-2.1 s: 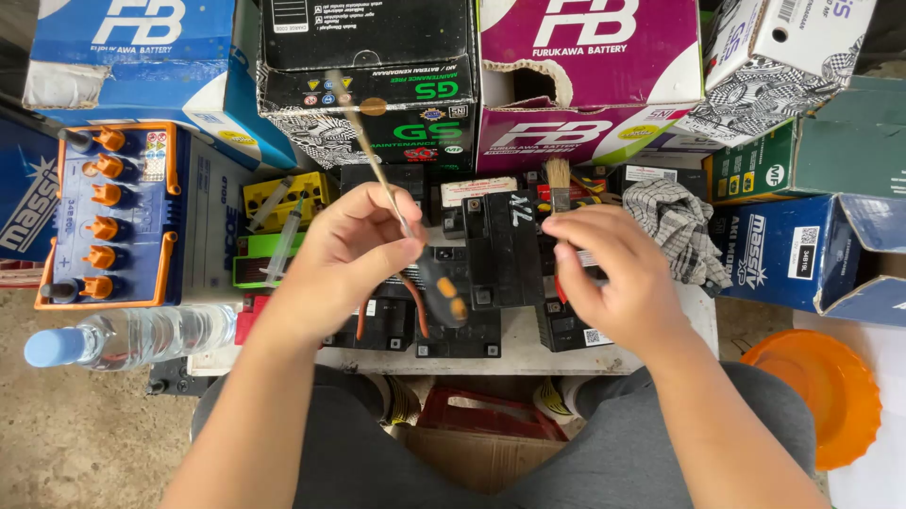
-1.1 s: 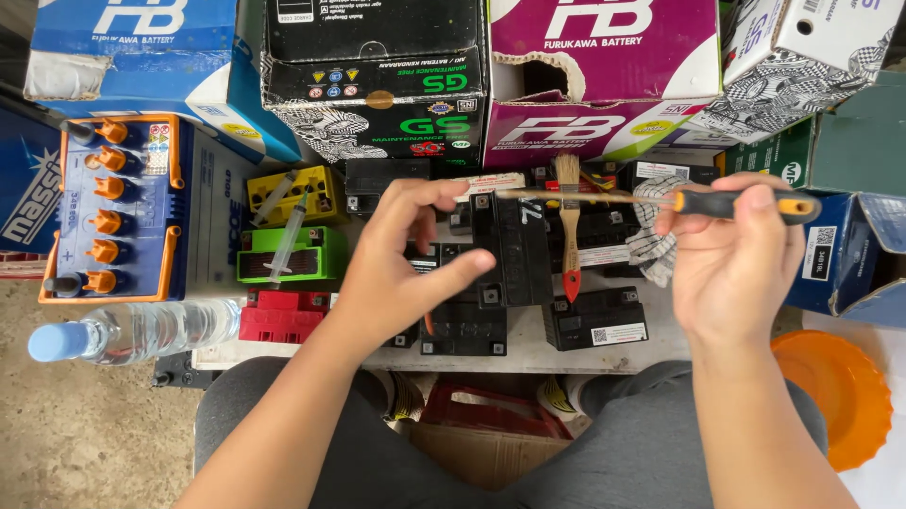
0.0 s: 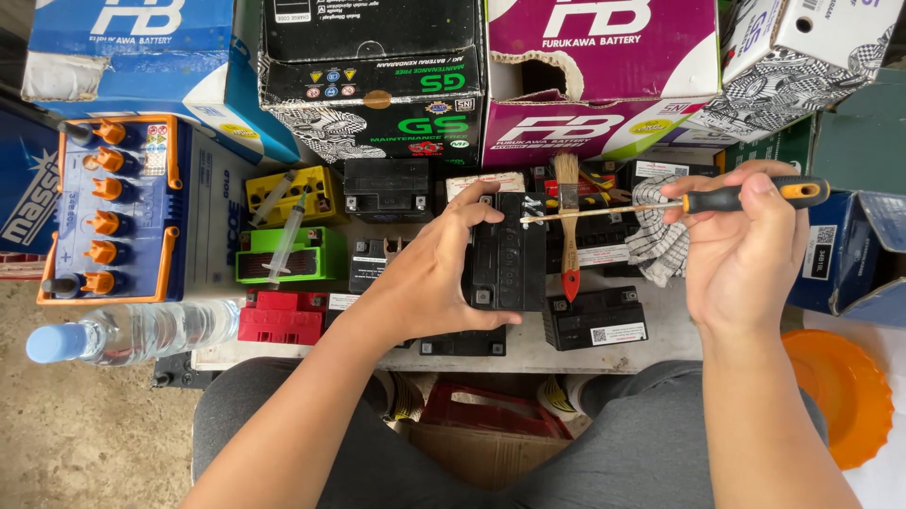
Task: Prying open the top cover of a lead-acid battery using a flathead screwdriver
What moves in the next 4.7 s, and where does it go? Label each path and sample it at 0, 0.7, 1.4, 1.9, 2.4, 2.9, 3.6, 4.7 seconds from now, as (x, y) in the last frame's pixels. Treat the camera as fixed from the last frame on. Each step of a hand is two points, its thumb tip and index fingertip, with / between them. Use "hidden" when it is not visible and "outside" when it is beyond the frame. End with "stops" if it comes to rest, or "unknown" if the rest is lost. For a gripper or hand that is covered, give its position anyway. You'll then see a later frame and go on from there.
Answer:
left hand: (519, 326)/(496, 218) (522, 323)/(482, 231) (519, 326)/(507, 185) (518, 326)/(508, 187) (517, 325)/(504, 187) (517, 325)/(505, 186) (514, 327)/(503, 187) (498, 333)/(507, 186)
right hand: (751, 182)/(737, 185) (750, 185)/(740, 189) (743, 179)/(732, 177) (732, 171)/(715, 180) (741, 187)/(737, 189) (715, 176)/(706, 180) (752, 188)/(748, 184) (744, 193)/(728, 200)

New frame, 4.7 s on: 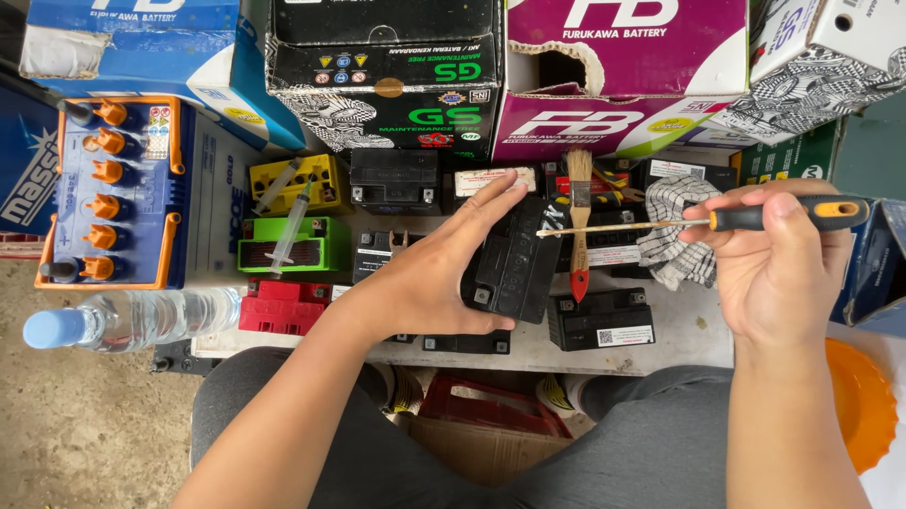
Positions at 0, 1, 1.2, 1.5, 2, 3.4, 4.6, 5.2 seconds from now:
flathead screwdriver with black and orange handle: (701, 222) (688, 225) (685, 224) (688, 227) (689, 233) (673, 228) (670, 225) (659, 218)
left hand: (508, 334)/(524, 184) (545, 316)/(502, 177) stops
right hand: (770, 199)/(752, 205) (756, 204)/(740, 203) (752, 205)/(736, 202) (752, 211)/(748, 201) (750, 220)/(743, 219) (731, 205)/(714, 214) (719, 199)/(717, 206) (716, 189)/(715, 183)

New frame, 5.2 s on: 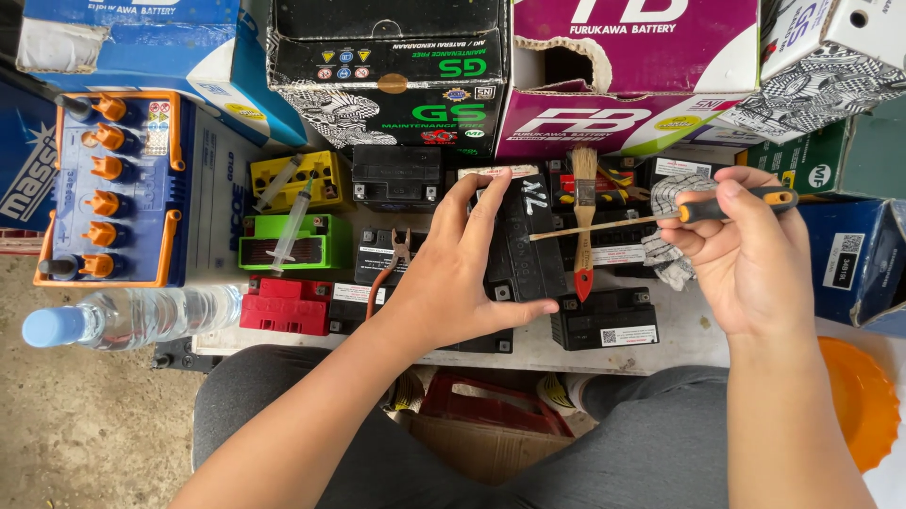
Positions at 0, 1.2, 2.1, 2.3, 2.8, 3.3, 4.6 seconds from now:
flathead screwdriver with black and orange handle: (665, 216) (687, 213) (686, 207) (688, 210) (668, 207) (673, 219) (664, 222)
left hand: (554, 311)/(508, 173) (547, 317)/(502, 169) (541, 321)/(511, 167) (542, 320)/(512, 166) (542, 321)/(509, 166) (537, 323)/(493, 162) (539, 318)/(487, 160)
right hand: (724, 186)/(723, 181) (755, 190)/(755, 194) (749, 186)/(751, 175) (748, 191)/(750, 182) (731, 183)/(723, 177) (726, 216)/(721, 213) (699, 225)/(714, 205)

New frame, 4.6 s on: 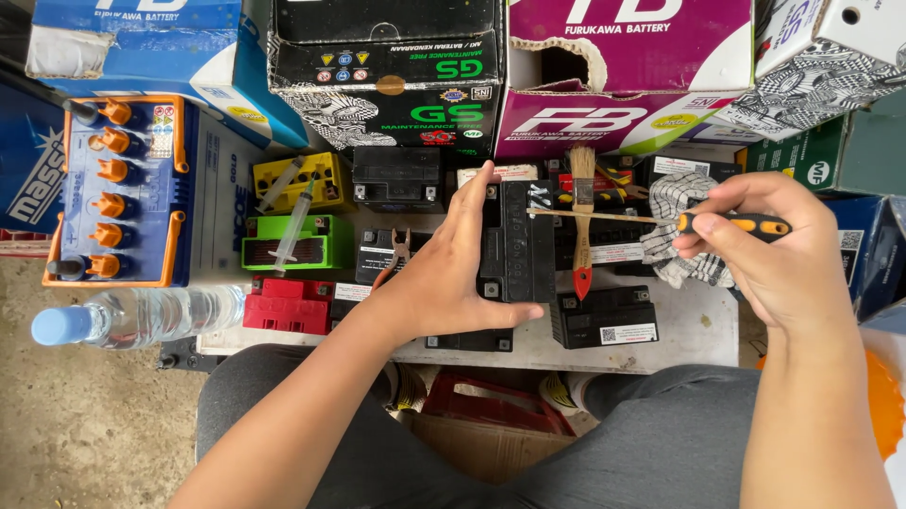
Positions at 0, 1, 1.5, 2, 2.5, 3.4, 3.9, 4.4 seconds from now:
flathead screwdriver with black and orange handle: (664, 221) (668, 221) (671, 223) (667, 227) (657, 220) (664, 239) (652, 237) (651, 234)
right hand: (699, 223)/(713, 204) (711, 224)/(721, 202) (711, 228)/(728, 215) (701, 227)/(722, 225) (696, 219)/(705, 205) (691, 251)/(691, 236) (684, 246)/(681, 238) (682, 241)/(674, 233)

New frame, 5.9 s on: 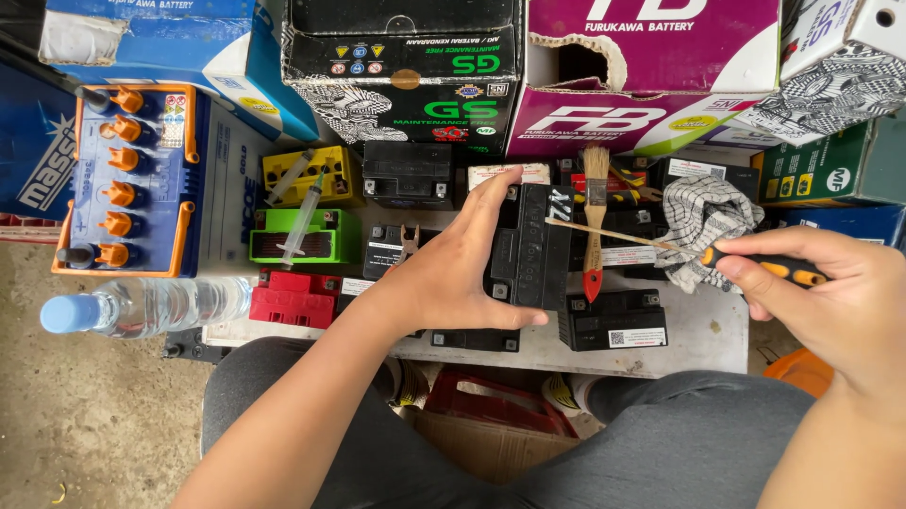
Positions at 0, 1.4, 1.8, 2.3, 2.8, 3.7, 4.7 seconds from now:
right hand: (725, 262)/(726, 242) (731, 261)/(732, 240) (721, 258)/(725, 238) (713, 254)/(709, 244) (710, 252)/(702, 249) (708, 253)/(696, 240) (724, 268)/(724, 245)

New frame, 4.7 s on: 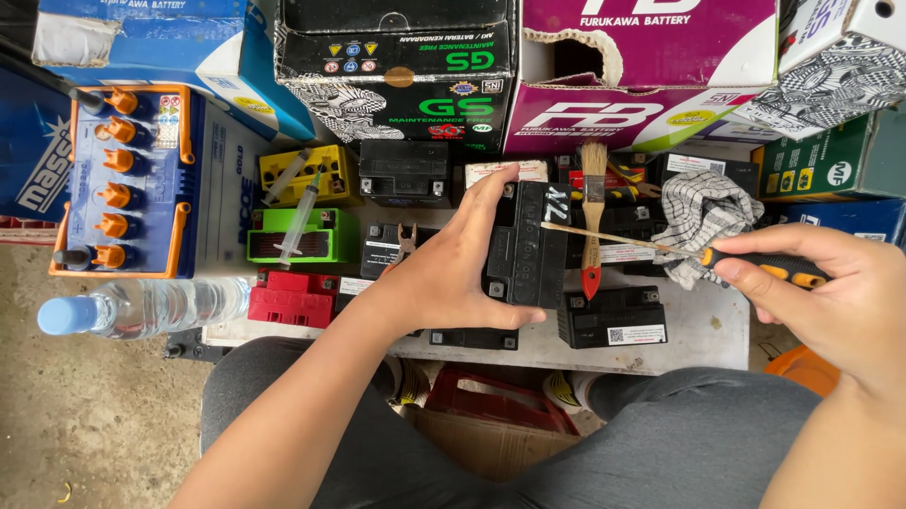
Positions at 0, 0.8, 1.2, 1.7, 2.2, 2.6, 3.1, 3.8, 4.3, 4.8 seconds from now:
flathead screwdriver with black and orange handle: (685, 253) (669, 244) (666, 244) (666, 245) (684, 258) (690, 255) (695, 263) (686, 257) (673, 252) (662, 251)
right hand: (723, 265)/(723, 242) (706, 253)/(695, 242) (706, 250)/(691, 240) (705, 250)/(690, 243) (725, 271)/(717, 250) (728, 264)/(728, 241) (731, 274)/(727, 250) (722, 258)/(718, 242) (710, 260)/(699, 248) (700, 262)/(689, 246)

